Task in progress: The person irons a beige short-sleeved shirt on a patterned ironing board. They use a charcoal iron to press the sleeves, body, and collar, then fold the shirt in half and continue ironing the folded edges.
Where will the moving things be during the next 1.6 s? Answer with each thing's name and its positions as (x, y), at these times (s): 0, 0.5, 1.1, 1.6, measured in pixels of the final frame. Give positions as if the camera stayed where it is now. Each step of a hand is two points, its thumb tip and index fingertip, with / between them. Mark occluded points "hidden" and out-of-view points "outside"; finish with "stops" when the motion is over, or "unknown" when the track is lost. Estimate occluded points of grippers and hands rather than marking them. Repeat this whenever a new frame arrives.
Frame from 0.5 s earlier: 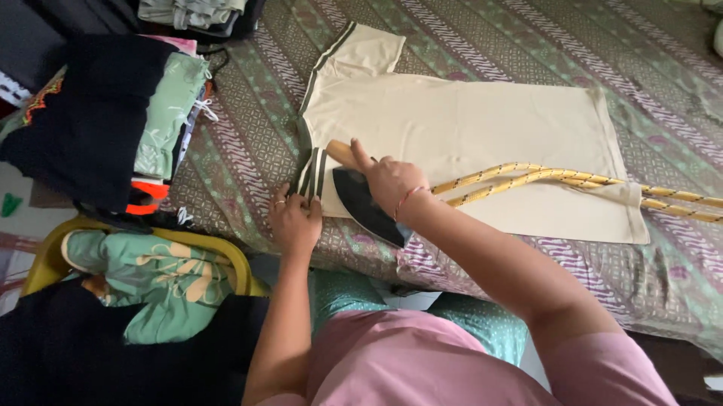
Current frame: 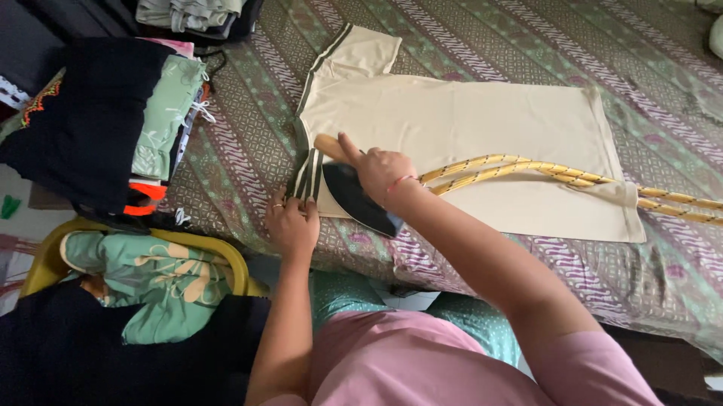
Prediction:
black iron with wooden handle: (358, 192) (357, 204) (363, 200) (342, 171)
right hand: (370, 168)/(346, 139) (371, 175)/(339, 152) (367, 187)/(357, 161) (356, 171)/(345, 129)

